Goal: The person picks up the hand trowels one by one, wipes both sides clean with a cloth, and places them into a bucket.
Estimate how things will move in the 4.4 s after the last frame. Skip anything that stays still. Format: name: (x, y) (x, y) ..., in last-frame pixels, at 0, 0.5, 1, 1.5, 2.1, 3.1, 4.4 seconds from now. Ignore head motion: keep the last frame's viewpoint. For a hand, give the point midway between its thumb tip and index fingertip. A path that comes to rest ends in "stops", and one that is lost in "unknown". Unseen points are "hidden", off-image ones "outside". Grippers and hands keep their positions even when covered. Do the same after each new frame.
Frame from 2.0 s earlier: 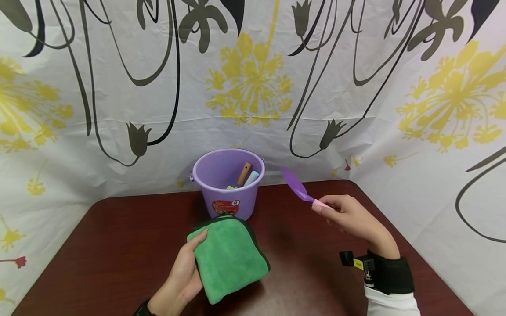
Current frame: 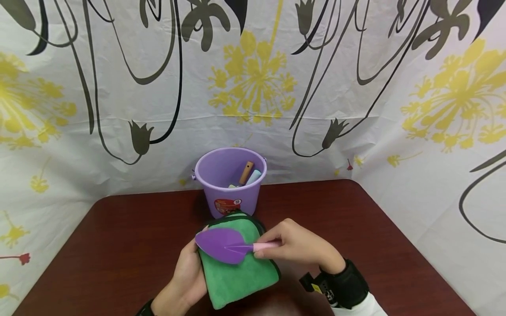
purple trowel with pink handle: (239, 248) (238, 246) (239, 246) (245, 244) (252, 243) (255, 243) (247, 243)
right hand: (258, 258) (256, 257) (258, 256) (263, 254) (270, 253) (273, 253) (262, 253)

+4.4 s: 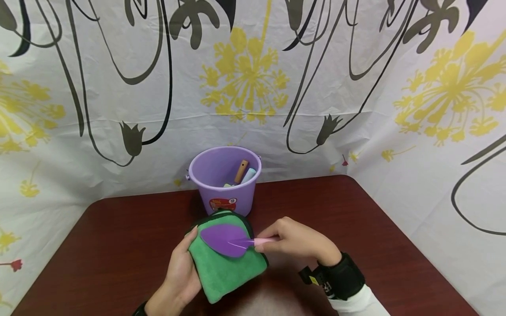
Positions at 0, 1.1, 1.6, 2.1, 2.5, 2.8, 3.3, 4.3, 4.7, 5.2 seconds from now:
purple trowel with pink handle: (241, 242) (230, 250) (229, 251) (237, 247) (239, 246) (243, 241) (246, 241) (248, 238) (245, 239) (242, 238)
right hand: (257, 252) (250, 260) (250, 261) (256, 256) (259, 254) (261, 251) (263, 250) (263, 248) (260, 247) (259, 247)

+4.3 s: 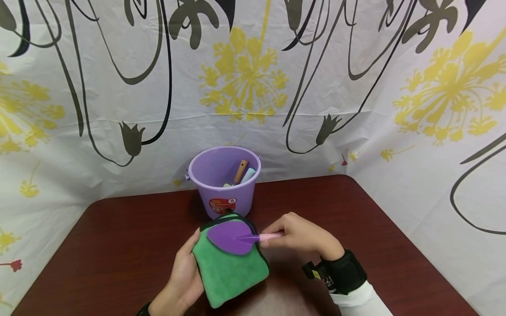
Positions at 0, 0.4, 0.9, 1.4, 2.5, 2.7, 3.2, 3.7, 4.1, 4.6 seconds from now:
purple trowel with pink handle: (247, 238) (245, 238) (242, 237) (238, 236) stops
left hand: (209, 226) (210, 227) (211, 228) (213, 231) (214, 239) (214, 238) (212, 234) stops
right hand: (263, 247) (260, 246) (258, 246) (254, 246) stops

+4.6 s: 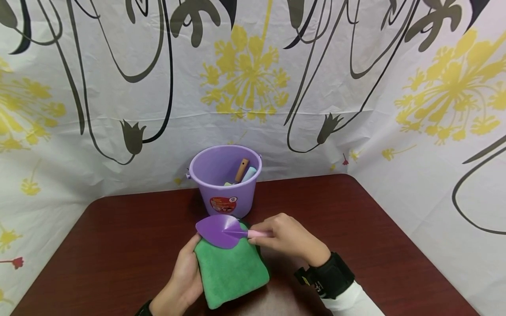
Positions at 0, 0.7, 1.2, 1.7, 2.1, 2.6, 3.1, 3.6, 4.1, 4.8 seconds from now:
green cloth with black trim: (229, 264) (229, 263) (226, 262) (227, 263) (228, 263) (229, 263) (225, 261) (220, 254) (207, 244) (195, 236)
purple trowel with pink handle: (236, 233) (238, 231) (241, 228) (241, 228) (240, 230) (239, 231) (241, 228) (245, 225) (252, 220) (253, 221)
left hand: (214, 231) (211, 229) (207, 225) (208, 225) (211, 229) (212, 230) (206, 224) (198, 221) (184, 212) (170, 209)
right hand: (253, 244) (253, 242) (257, 239) (257, 239) (256, 240) (255, 241) (257, 240) (260, 236) (265, 231) (266, 231)

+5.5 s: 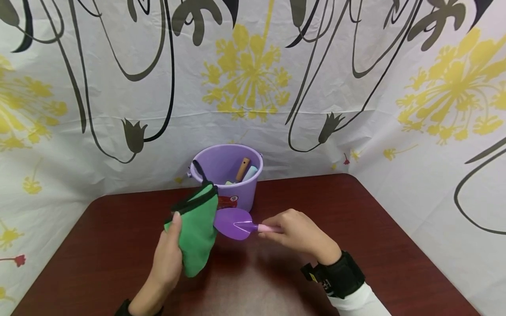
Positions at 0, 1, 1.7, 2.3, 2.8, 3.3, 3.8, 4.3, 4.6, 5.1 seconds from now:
green cloth with black trim: (195, 228) (213, 229) (213, 234) (209, 230) (198, 221) (197, 215) (203, 225) (216, 239) stops
purple trowel with pink handle: (249, 226) (241, 233) hidden hidden (235, 228) (240, 226) (241, 230) (251, 236) stops
left hand: (189, 220) (228, 230) (245, 244) (235, 239) (223, 231) (208, 222) (221, 232) (241, 248) (250, 252) (250, 251)
right hand: (262, 238) (257, 243) (251, 246) (253, 241) (251, 240) (257, 237) (262, 239) (257, 242) (260, 245) (261, 243)

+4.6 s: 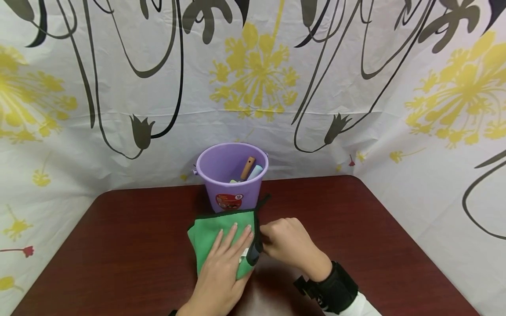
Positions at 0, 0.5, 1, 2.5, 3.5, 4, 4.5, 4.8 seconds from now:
green cloth with black trim: (225, 242) (225, 240) (220, 232) (207, 222) (219, 236) (222, 236) (216, 229) (213, 227)
purple trowel with pink handle: (256, 234) (256, 232) (255, 230) (245, 226) (256, 232) (257, 231) (252, 227) (248, 225)
left hand: (256, 251) (255, 250) (241, 241) (231, 228) (247, 247) (248, 246) (240, 239) (237, 235)
right hand: (265, 244) (266, 242) (258, 234) (262, 235) (259, 236) (259, 234) stops

